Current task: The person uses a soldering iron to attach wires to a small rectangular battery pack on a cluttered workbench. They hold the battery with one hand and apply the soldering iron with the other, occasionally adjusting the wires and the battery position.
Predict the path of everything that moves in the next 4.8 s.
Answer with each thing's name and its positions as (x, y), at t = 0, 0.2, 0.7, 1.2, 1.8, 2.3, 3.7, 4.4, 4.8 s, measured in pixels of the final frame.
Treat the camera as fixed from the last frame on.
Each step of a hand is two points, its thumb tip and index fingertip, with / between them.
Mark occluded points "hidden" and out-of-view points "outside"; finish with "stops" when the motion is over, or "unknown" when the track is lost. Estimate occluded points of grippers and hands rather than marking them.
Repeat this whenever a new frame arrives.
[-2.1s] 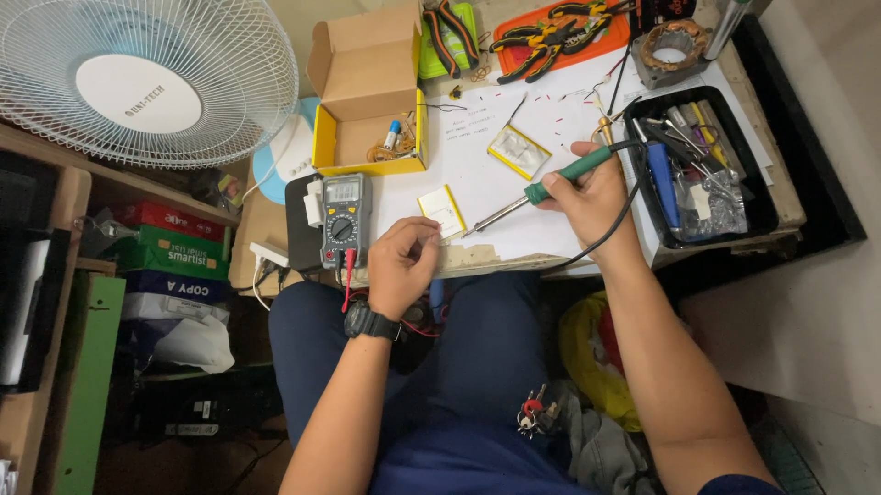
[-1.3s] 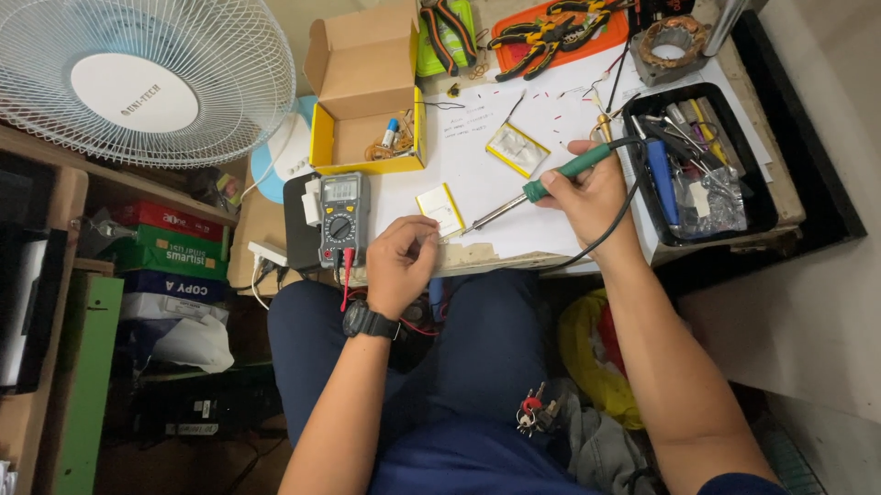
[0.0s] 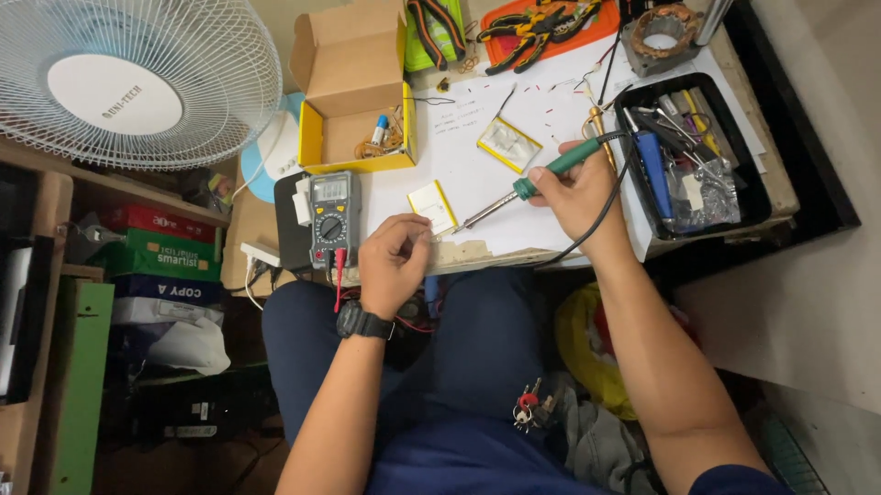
left hand: (426, 233)/(430, 235) (423, 232)/(429, 233) (426, 232)/(429, 234) (424, 231)/(429, 233) (423, 231)/(429, 233) (422, 231)/(428, 232) (418, 252)/(416, 243) (432, 255)/(431, 253) (430, 247)/(428, 248)

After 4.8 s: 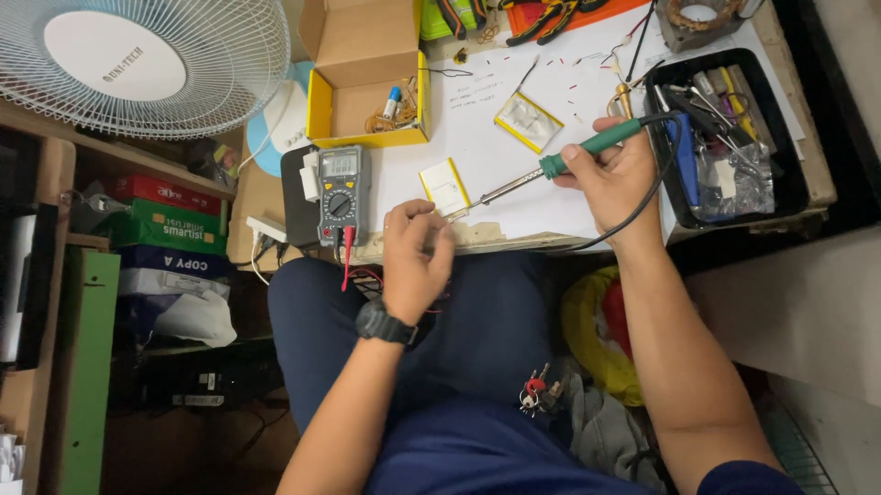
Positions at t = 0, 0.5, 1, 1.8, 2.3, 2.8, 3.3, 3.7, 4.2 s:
left hand: (444, 229)/(442, 230) (440, 224)/(439, 226) (441, 216)/(441, 220) (445, 218)/(442, 223) (444, 220)/(443, 223) (443, 220)/(442, 223) (446, 219)/(446, 220) (452, 218)/(450, 217) (428, 211)/(428, 207)

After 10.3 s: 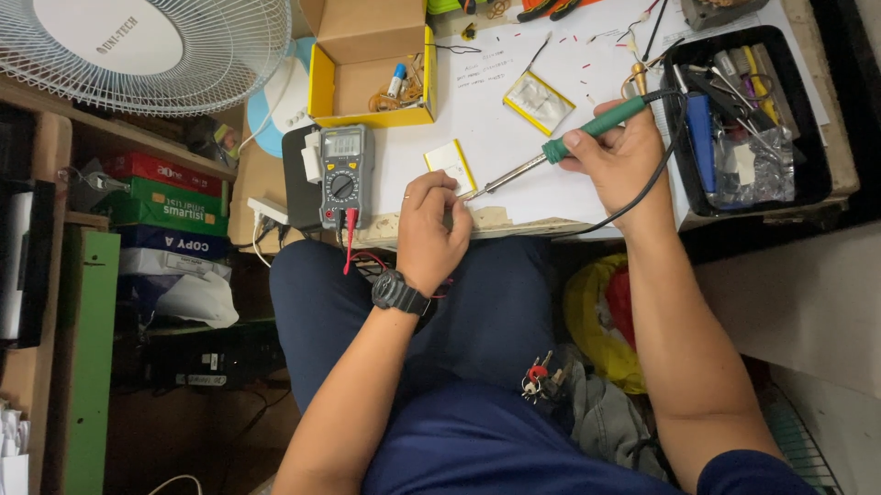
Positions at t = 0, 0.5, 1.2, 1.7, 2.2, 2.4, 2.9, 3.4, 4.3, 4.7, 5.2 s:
green-handled soldering iron: (556, 150) (555, 152) (556, 153) (557, 152) (570, 145) (580, 139) stops
left hand: (457, 201)/(453, 209) (458, 201)/(455, 209) (461, 201)/(454, 208) (462, 201)/(456, 210) (462, 201)/(455, 209) (461, 201)/(455, 209) (461, 201)/(455, 209) (461, 201)/(455, 209) (465, 207)/(456, 209) (470, 213)/(458, 211) (457, 204)/(456, 209)
right hand: (577, 129)/(601, 110) (577, 131)/(601, 111) (575, 132)/(601, 114) (577, 133)/(601, 113) (595, 124)/(621, 105) (607, 119)/(634, 102) (610, 123)/(638, 111) stops

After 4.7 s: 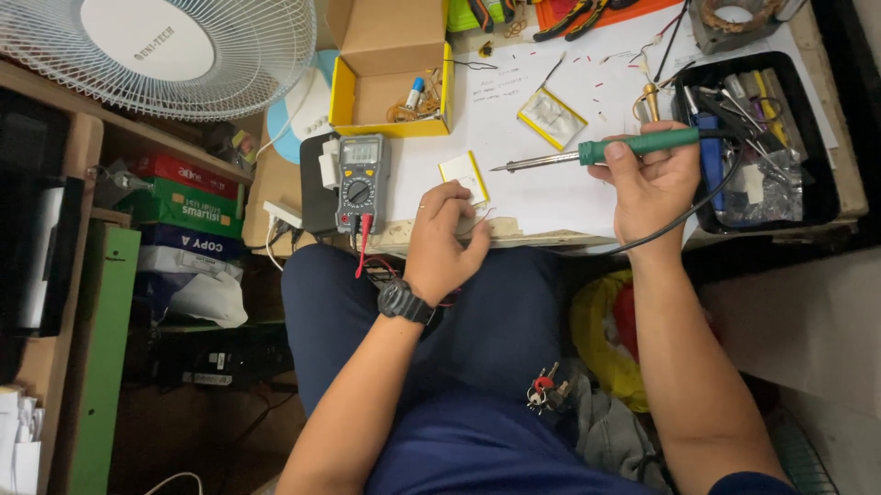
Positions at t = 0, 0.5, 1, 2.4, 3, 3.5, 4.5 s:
short thin solder wire: (485, 213) (483, 212) (483, 215) (468, 209) (458, 213) (474, 208) (436, 178)
left hand: (482, 222)/(470, 219) (469, 213)/(468, 218) (475, 222)/(470, 227) (442, 211)/(452, 211) (452, 222)/(454, 210) (464, 216)/(463, 215) (446, 180)/(432, 153)

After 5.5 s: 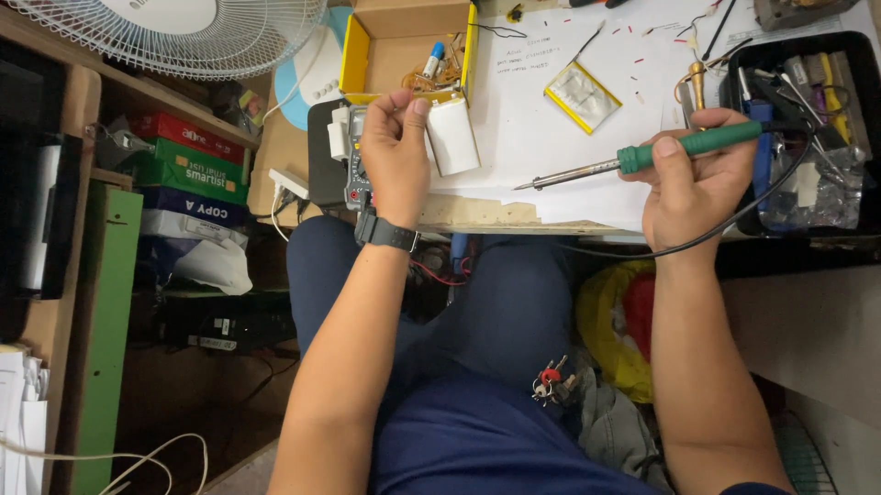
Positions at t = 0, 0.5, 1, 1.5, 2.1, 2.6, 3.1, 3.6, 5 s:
green-handled soldering iron: (636, 158) (636, 161) (639, 165) (640, 159) (635, 159) (630, 160) (626, 156) (598, 174) (592, 205)
small white battery pack with yellow edges: (453, 136) (462, 154) (478, 175) stops
short thin solder wire: (431, 99) (443, 125) (454, 151) (466, 175) (484, 167) (479, 200) (477, 202) (477, 208) (487, 208)
left hand: (419, 104)/(411, 98) (444, 100)/(447, 91) (527, 153)/(534, 118) (460, 167)/(448, 145) (468, 145)/(476, 137) (461, 203)/(458, 194) (456, 211)/(455, 217) (460, 217)/(460, 226) (467, 214)/(461, 225)
right hand: (666, 142)/(700, 122) (667, 143)/(700, 123) (671, 150)/(702, 126) (671, 143)/(702, 123) (668, 143)/(697, 124) (660, 144)/(692, 124) (654, 140)/(688, 120) (621, 157)/(656, 138) (610, 197)/(653, 186)

